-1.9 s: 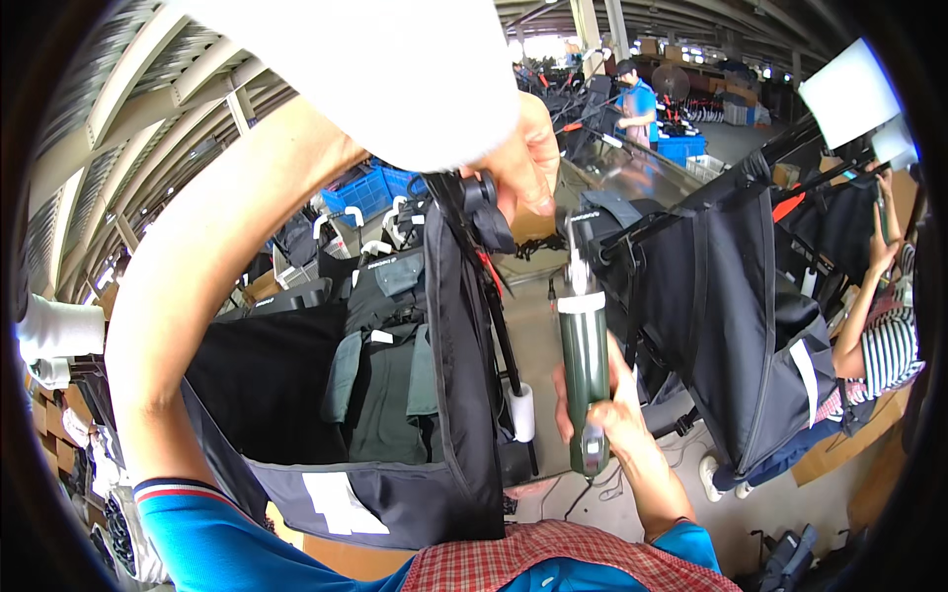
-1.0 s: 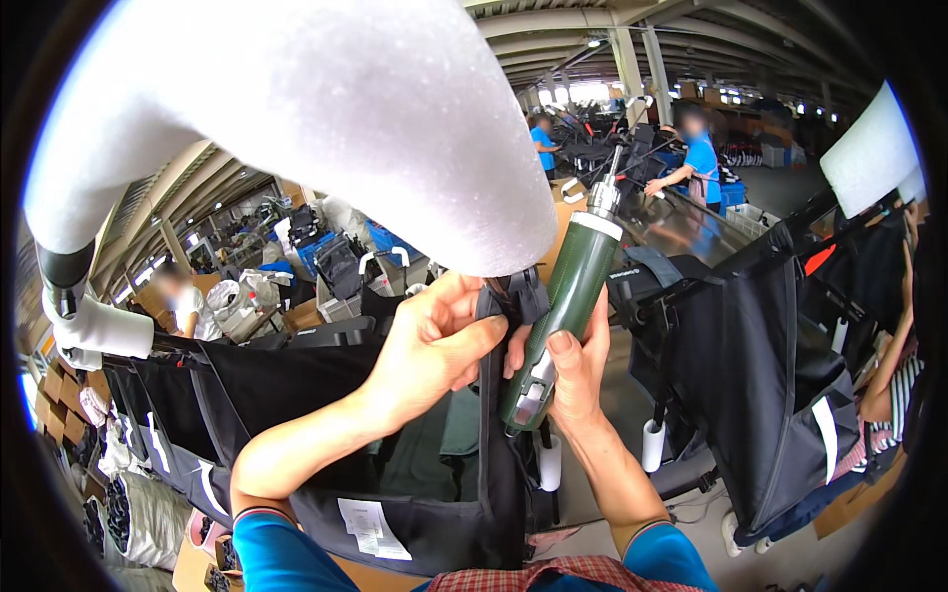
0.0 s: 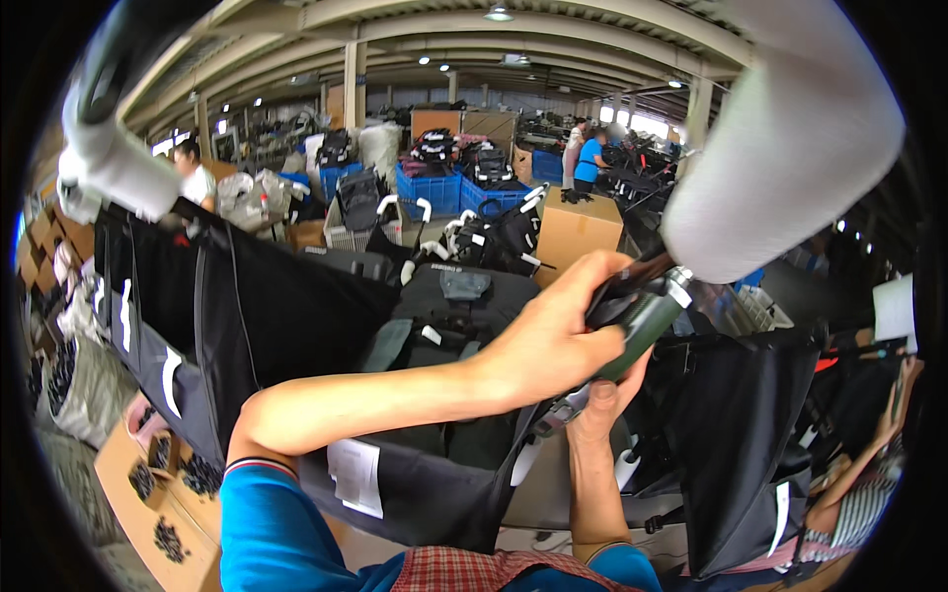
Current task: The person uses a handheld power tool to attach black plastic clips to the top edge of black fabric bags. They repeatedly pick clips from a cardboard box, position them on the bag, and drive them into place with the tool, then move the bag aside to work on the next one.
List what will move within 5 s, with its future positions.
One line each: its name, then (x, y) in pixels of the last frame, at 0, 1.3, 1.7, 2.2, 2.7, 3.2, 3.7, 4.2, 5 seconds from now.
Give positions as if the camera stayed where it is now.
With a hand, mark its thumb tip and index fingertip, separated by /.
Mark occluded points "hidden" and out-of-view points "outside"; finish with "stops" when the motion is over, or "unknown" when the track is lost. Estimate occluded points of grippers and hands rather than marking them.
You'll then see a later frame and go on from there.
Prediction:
green electric screwdriver: (634, 334) (613, 453) (594, 449) (598, 467) (602, 463) (602, 467) (552, 545) (498, 531) (485, 553)
black fabric bag on frame with foam-wrapped handle: (400, 400) (433, 412) (435, 406) (413, 388) (421, 400) (384, 410) (412, 414) stops
left hand: (624, 334)/(633, 273) (599, 298)/(615, 276) (595, 288)/(617, 273) (600, 290)/(616, 270) (600, 284)/(616, 270) (576, 290)/(588, 278) (357, 526)/(369, 492) (190, 544)/(190, 547) (402, 436)/(410, 436)
right hand: (605, 386)/(633, 304) (579, 532)/(617, 412) (554, 525)/(607, 408) (579, 544)/(581, 440) (568, 524)/(594, 426) (565, 536)/(608, 411) outside/(520, 539) (489, 533)/(510, 489) outside/(482, 512)

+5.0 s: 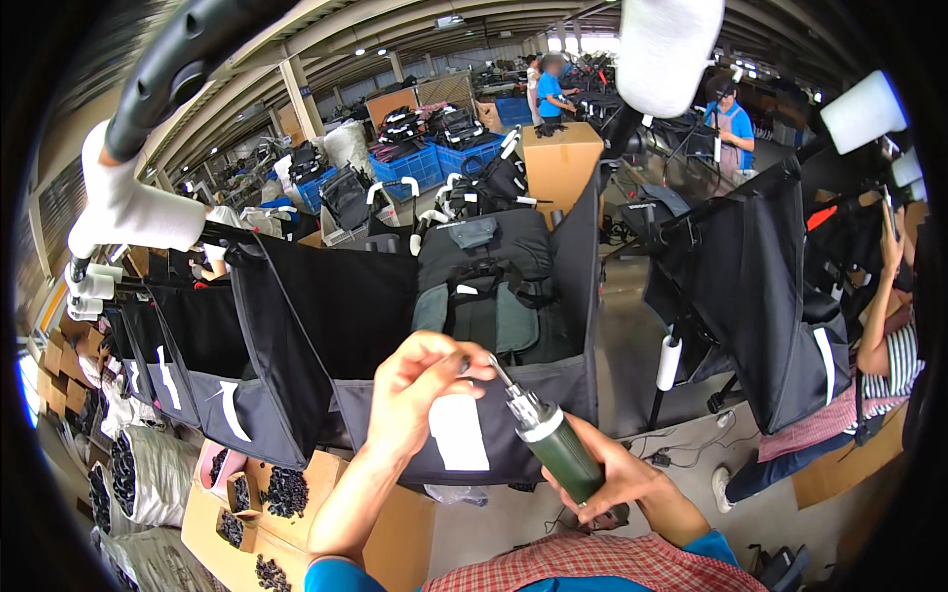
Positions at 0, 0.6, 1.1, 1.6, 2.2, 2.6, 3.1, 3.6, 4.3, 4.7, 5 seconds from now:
green electric screwdriver: (560, 451) (614, 445) (617, 431) (624, 211) (629, 188) (608, 182) (601, 181) (600, 184) (622, 180) (623, 167) (613, 179)
black fabric bag on frame with foam-wrapped handle: (452, 340) (452, 340) (452, 340) (442, 342) (467, 345) (482, 321) (450, 327) (454, 329) (461, 342) (454, 329) (468, 328)
small black plastic clip: (465, 363) (543, 344) (595, 332) hidden hidden hidden hidden hidden hidden hidden hidden
left hand: (451, 355)/(459, 353) (526, 334)/(535, 335) (592, 317)/(593, 316) (602, 269)/(567, 220) (598, 278)/(592, 256) (593, 416)/(587, 415) (595, 417)/(592, 413) (785, 343)/(797, 305) (557, 191)/(548, 189) (562, 187)/(572, 186) (565, 200)/(581, 182)
right hand: (572, 524)/(545, 414) (616, 518)/(598, 407) (599, 496)/(616, 384) (584, 240)/(645, 183) (612, 200)/(624, 145) (598, 209)/(604, 137) (593, 211)/(600, 138) (580, 209)/(613, 137) (602, 197)/(630, 134) (605, 182)/(622, 122) (600, 200)/(603, 140)

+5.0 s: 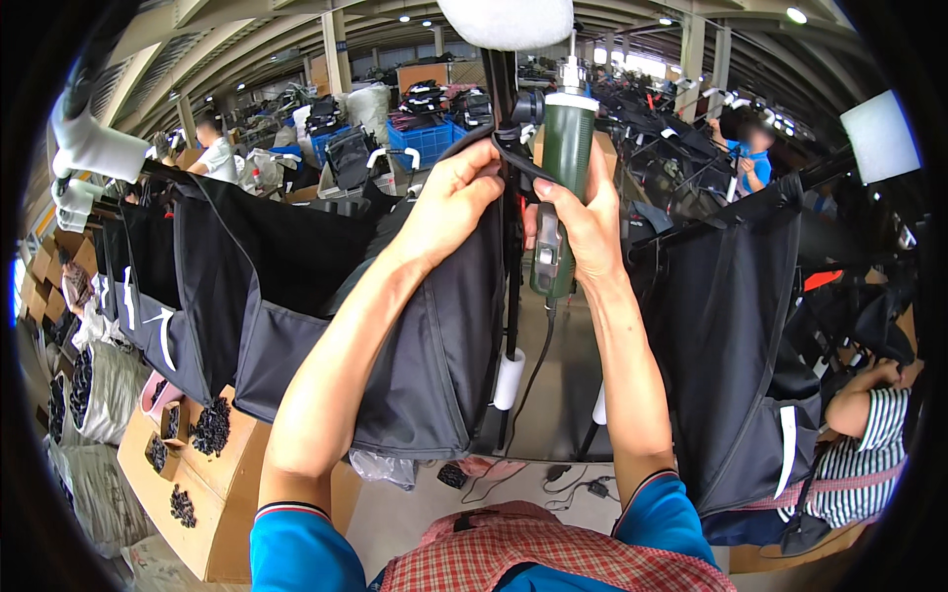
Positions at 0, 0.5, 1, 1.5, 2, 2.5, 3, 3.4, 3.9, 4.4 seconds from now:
green electric screwdriver: (564, 170) (562, 177) (573, 183) (565, 168) (574, 346) (544, 342) (511, 336) (537, 488) outside hidden
black fabric bag on frame with foam-wrapped handle: (378, 303) (371, 314) (378, 313) (381, 303) (379, 305) (363, 304) (368, 304) (137, 498) (264, 403) (287, 369)
left hand: (499, 183)/(522, 167) (519, 208)/(498, 158) (495, 197)/(486, 206) (491, 194)/(478, 115) (505, 190)/(515, 168) (500, 189)/(514, 169) (496, 193)/(512, 174) unknown
right hand: (537, 190)/(566, 127) (538, 183)/(558, 133) (542, 193)/(564, 138) (518, 187)/(608, 131) (576, 417)/(564, 297) (542, 392)/(532, 300) (488, 366)/(515, 290) (546, 509)/(534, 496) outside outside

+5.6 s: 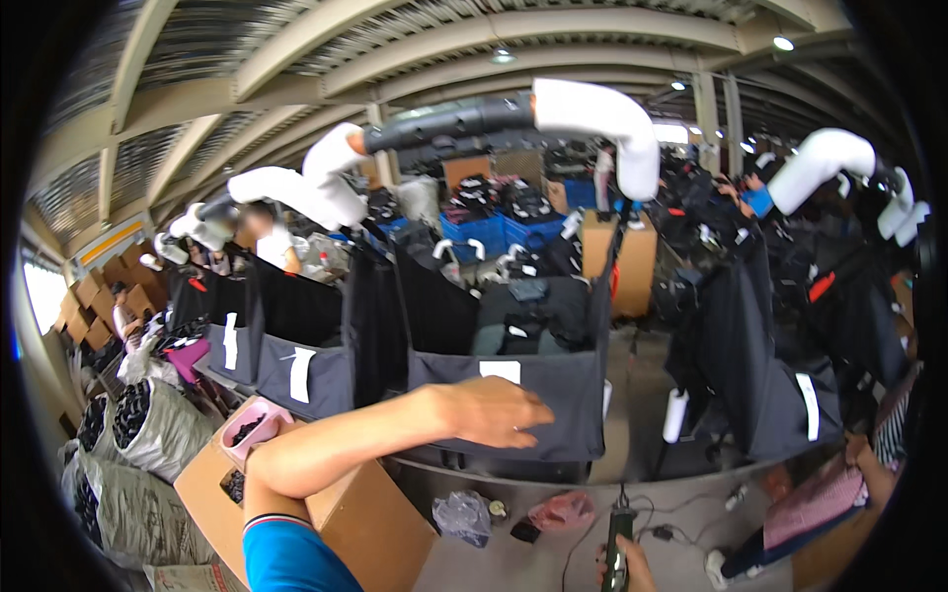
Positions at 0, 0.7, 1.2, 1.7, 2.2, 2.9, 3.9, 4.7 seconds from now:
green electric screwdriver: (618, 545) (581, 379) hidden hidden hidden hidden (486, 438) hidden
black fabric bag on frame with foam-wrapped handle: (504, 355) (507, 355) (467, 365) (462, 331) (398, 333) (373, 329) (290, 362) (290, 362)
black fabric bag on frame with foam-wrapped handle: (755, 363) (755, 363) (755, 363) (755, 363) (755, 363) (755, 363) (755, 363) (606, 361)
black fabric bag on frame with foam-wrapped handle: (311, 340) (311, 340) (311, 340) (311, 340) (311, 340) (284, 340) (244, 327) (244, 327)
left hand: (529, 444)/(549, 414) (425, 268)/(427, 251) (399, 290)/(389, 291) (416, 276)/(409, 271) (379, 305)/(379, 295) (287, 382)/(279, 371) (399, 439)/(401, 439) (566, 319)/(568, 317)
right hand: (622, 535)/(604, 545) (572, 406)/(594, 385) (570, 383)/(588, 371) (513, 312)/(525, 296) (511, 305)/(519, 295) (496, 353)/(498, 347) (476, 436)/(478, 440) (664, 524)/(651, 529)

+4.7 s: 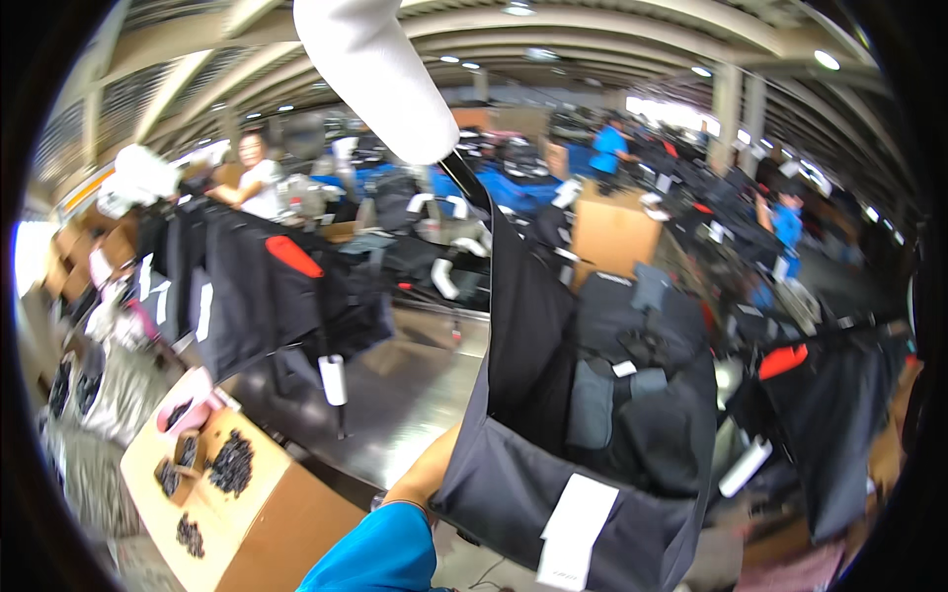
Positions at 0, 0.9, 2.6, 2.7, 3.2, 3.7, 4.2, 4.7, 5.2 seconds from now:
green electric screwdriver: hidden (453, 590) (308, 590) (311, 591) (314, 590) (333, 590) (310, 581) (297, 577) (312, 591)
black fabric bag on frame with foam-wrapped handle: (592, 429) (379, 441) (361, 451) stops
left hand: (547, 341)/(551, 336) (349, 444)/(349, 432) (255, 529)/(262, 533) (253, 530)/(259, 534) (265, 534)/(270, 541) (232, 489)/(228, 481) (235, 495)/(241, 494) (238, 515)/(246, 512) (200, 524)/(248, 488)
right hand: outside/(603, 591) (456, 583)/(455, 587) outside/(310, 580) outside/(312, 578) outside/(313, 572) outside/(330, 574) outside/(314, 568) outside/(303, 561) outside/(308, 561)

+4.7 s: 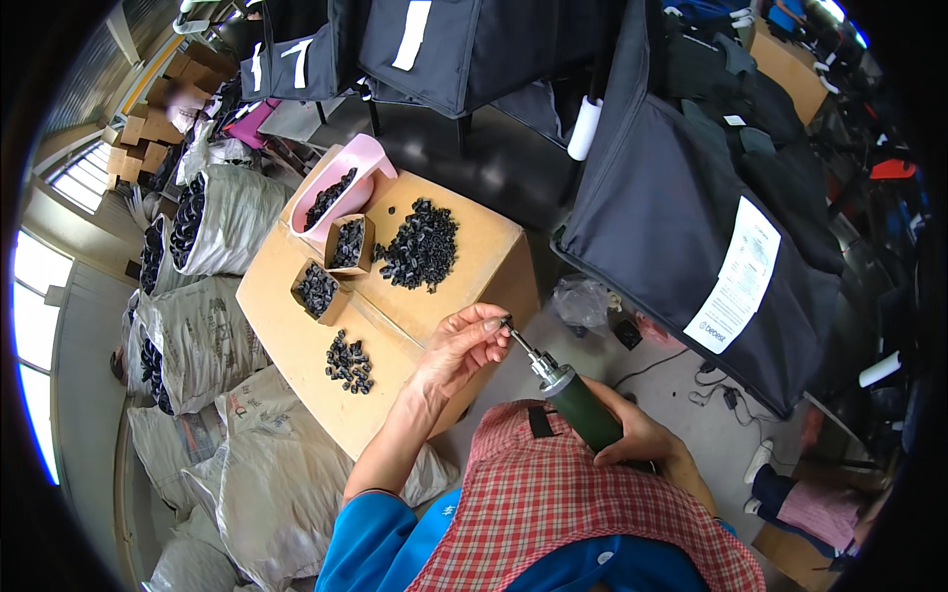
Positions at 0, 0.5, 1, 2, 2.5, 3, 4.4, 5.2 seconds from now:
green electric screwdriver: (581, 407) (640, 430) (791, 475) (833, 446) (831, 409) (845, 394) hidden hidden
black fabric bag on frame with foam-wrapped handle: (718, 215) (718, 215) (733, 238) (682, 184) (656, 198) (645, 191) (826, 193) (811, 189)
small black plastic clip: (505, 321) (572, 312) (846, 392) (862, 368) (859, 316) (877, 300) hidden hidden
left hand: (492, 321)/(501, 314) (582, 382)/(623, 275) (837, 287)/(839, 275) (765, 318)/(767, 306) (712, 84)/(696, 97) (649, 148)/(637, 142) unknown
right hand: (589, 469)/(574, 378) (641, 508)/(626, 381) (770, 536)/(798, 432) (819, 503)/(828, 438) (825, 460)/(818, 411) (840, 450)/(830, 402) unknown

